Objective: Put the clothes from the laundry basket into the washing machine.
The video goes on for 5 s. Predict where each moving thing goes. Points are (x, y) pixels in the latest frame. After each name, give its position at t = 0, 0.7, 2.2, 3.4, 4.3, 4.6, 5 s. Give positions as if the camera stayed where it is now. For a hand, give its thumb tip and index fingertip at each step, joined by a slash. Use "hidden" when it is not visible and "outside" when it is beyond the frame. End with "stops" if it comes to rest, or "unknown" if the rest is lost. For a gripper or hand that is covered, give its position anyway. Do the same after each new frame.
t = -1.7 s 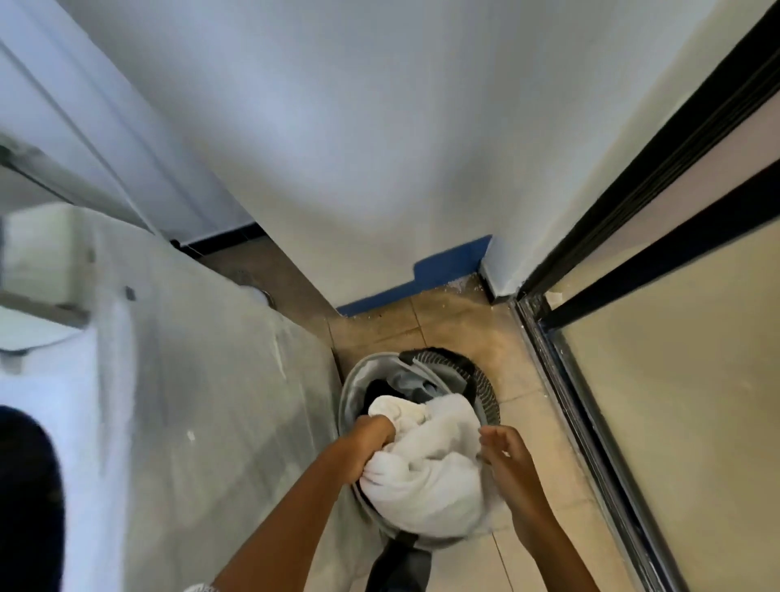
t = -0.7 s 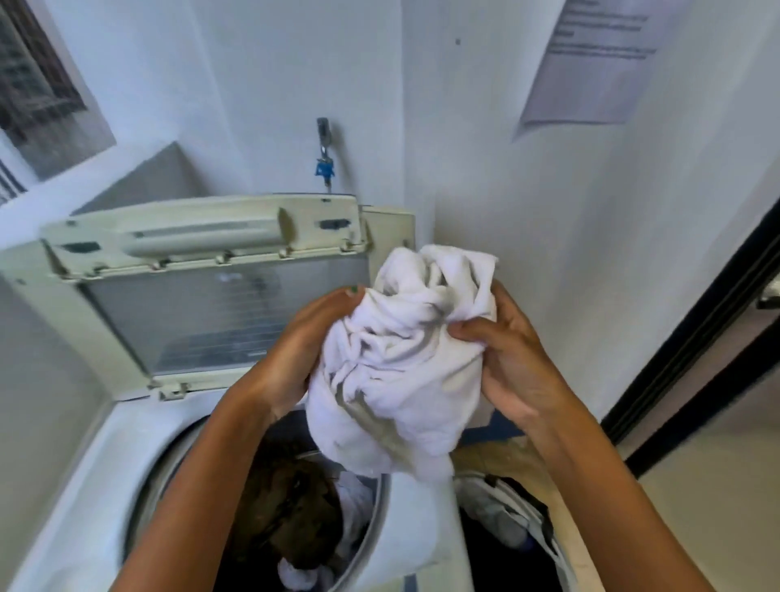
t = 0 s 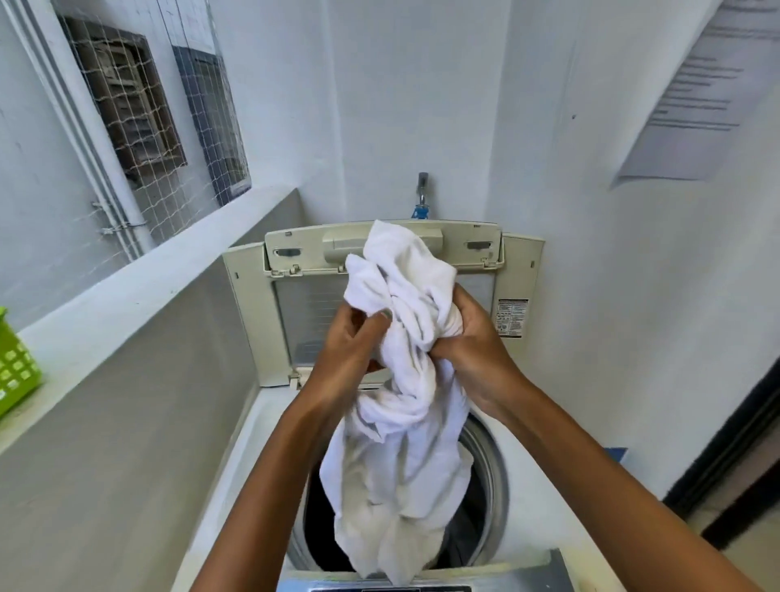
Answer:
white T-shirt: (399, 403) (445, 381) (410, 394) (397, 401) (424, 549) stops
left hand: (383, 312)/(390, 300) (330, 316)/(326, 310) (423, 271)/(406, 265) (354, 325)/(353, 334) (432, 457)/(437, 453) (542, 465)/(552, 454) (625, 481)/(625, 465)
right hand: (407, 344)/(413, 286) (566, 265)/(573, 260) (448, 365)/(451, 308) (437, 283)/(432, 286) (486, 424)/(482, 427) (597, 465)/(584, 459) (675, 554)/(663, 553)

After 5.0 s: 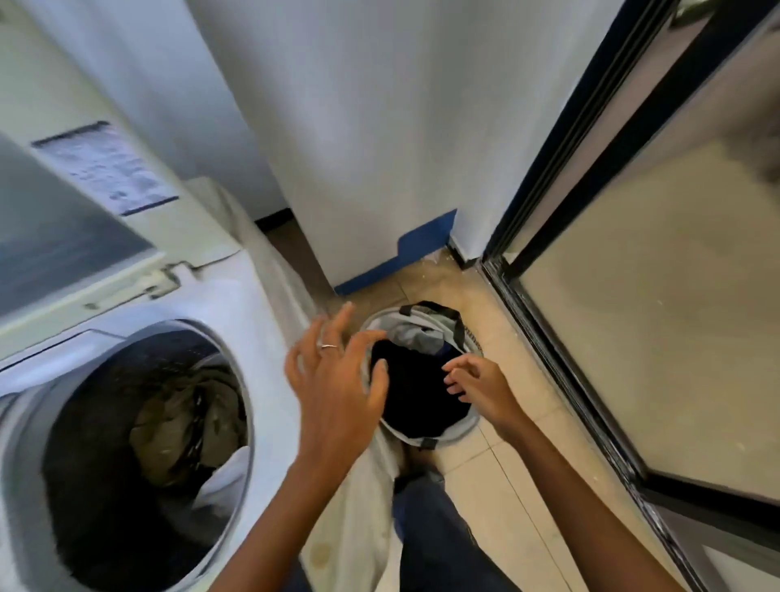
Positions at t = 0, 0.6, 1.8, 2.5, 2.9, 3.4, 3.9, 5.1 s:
black garment: (417, 391) (424, 351) (426, 357) (450, 276) hidden outside outside outside
left hand: (378, 365)/(381, 338) (425, 339)/(420, 331) (404, 357)/(413, 365) (395, 239)/(411, 260) unknown
right hand: (456, 372)/(445, 375) (426, 368)/(430, 368) (449, 360)/(443, 341) unknown

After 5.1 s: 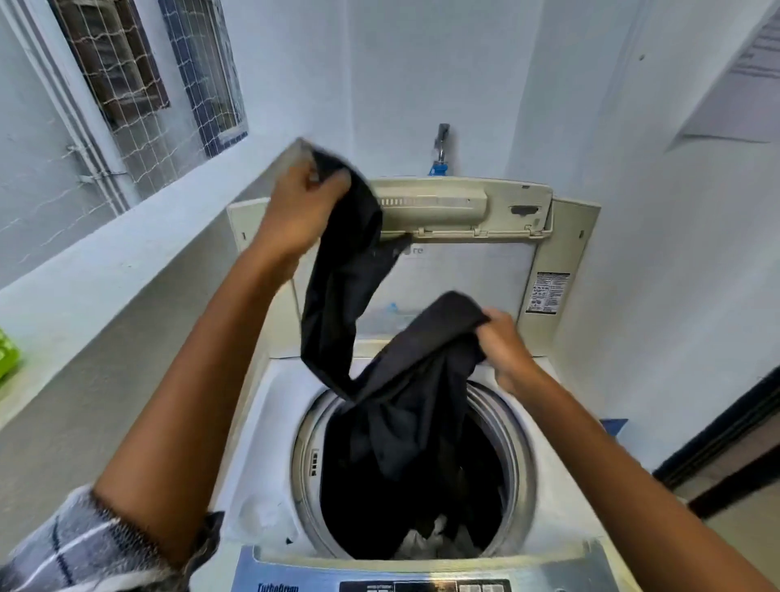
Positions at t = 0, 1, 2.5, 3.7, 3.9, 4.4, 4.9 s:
black garment: (396, 397) (431, 382) (438, 511) stops
grey and blue polo shirt: (587, 548) (587, 548) (587, 548) (587, 548) (587, 548) (577, 529) (626, 547)
left hand: (345, 173)/(350, 170) (365, 310)/(381, 303) (451, 390)/(446, 398) (653, 571)/(646, 574) (604, 556)/(599, 560) (569, 551)/(568, 554) (614, 552)/(591, 572)
right hand: (462, 319)/(457, 327) (515, 210)/(527, 201) (497, 399)/(493, 403) outside (619, 569)/(621, 578) (579, 534)/(583, 539) (646, 543)/(631, 538)

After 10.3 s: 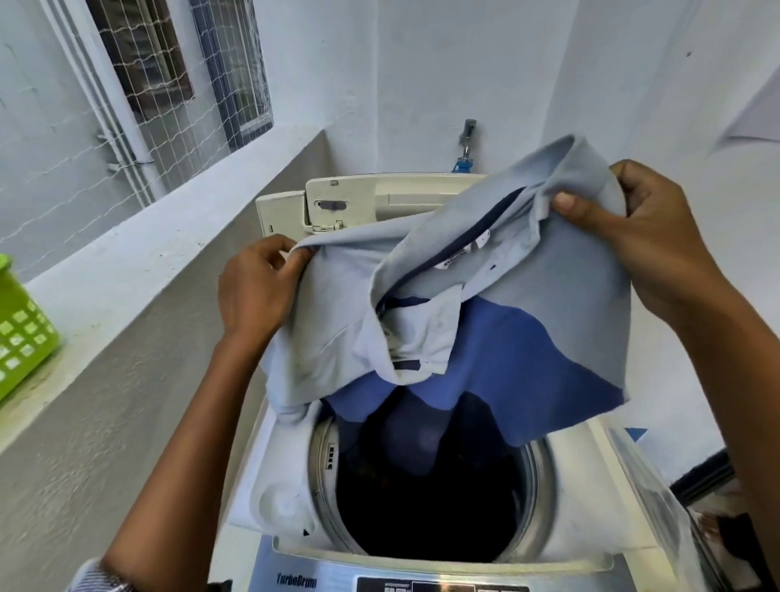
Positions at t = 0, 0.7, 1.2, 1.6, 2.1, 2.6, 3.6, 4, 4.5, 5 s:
grey and blue polo shirt: (457, 336) (511, 348) (498, 360) (447, 350) (421, 395) (416, 488) stops
cream patterned shirt: hidden hidden hidden hidden hidden hidden hidden (601, 527) (558, 561) outside
left hand: (304, 239)/(305, 263) (418, 380)/(367, 289) (325, 301)/(338, 289) (316, 222)/(338, 229) (400, 278)/(379, 225) (444, 367)/(459, 354) (725, 441)/(717, 434) (674, 561)/(670, 559) (594, 568)/(589, 563) outside/(577, 580)
right hand: (556, 193)/(579, 202) (559, 147)/(608, 147) (613, 138)/(657, 157) (571, 174)/(607, 180) (495, 270)/(500, 250) (511, 340)/(506, 336) (667, 389)/(659, 392) (649, 526)/(663, 540) (568, 559)/(568, 543) outside

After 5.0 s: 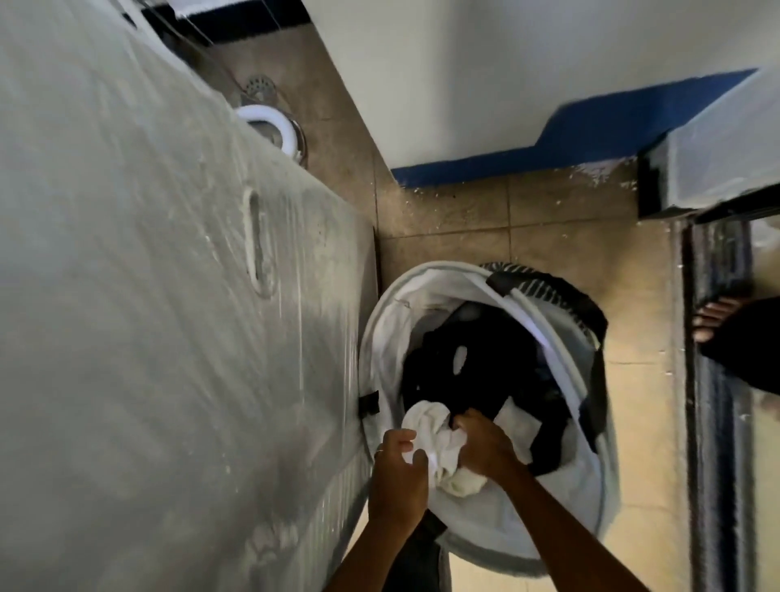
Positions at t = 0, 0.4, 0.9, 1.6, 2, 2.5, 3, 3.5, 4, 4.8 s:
cream patterned shirt: (441, 449) (485, 468) hidden hidden hidden hidden hidden hidden hidden hidden
left hand: (421, 453)/(418, 435) (440, 410)/(422, 399) unknown
right hand: (451, 439)/(450, 421) (472, 499)/(481, 473) unknown

